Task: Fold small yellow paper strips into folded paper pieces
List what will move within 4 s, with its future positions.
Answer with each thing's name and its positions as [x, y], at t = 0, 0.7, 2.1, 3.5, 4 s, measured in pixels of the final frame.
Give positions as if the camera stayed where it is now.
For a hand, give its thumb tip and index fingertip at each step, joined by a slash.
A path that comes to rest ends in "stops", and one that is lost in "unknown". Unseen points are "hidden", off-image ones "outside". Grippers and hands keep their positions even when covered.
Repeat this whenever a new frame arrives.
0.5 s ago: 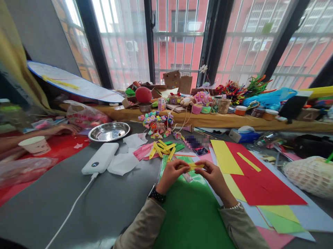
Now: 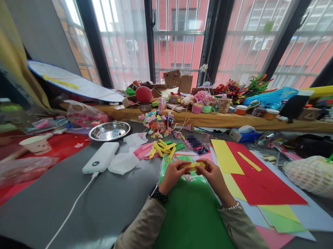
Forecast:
right hand: [197, 166]/[197, 162] [196, 167]/[197, 165] [196, 170]/[194, 167] [190, 171]/[191, 176] [191, 169]/[190, 175]

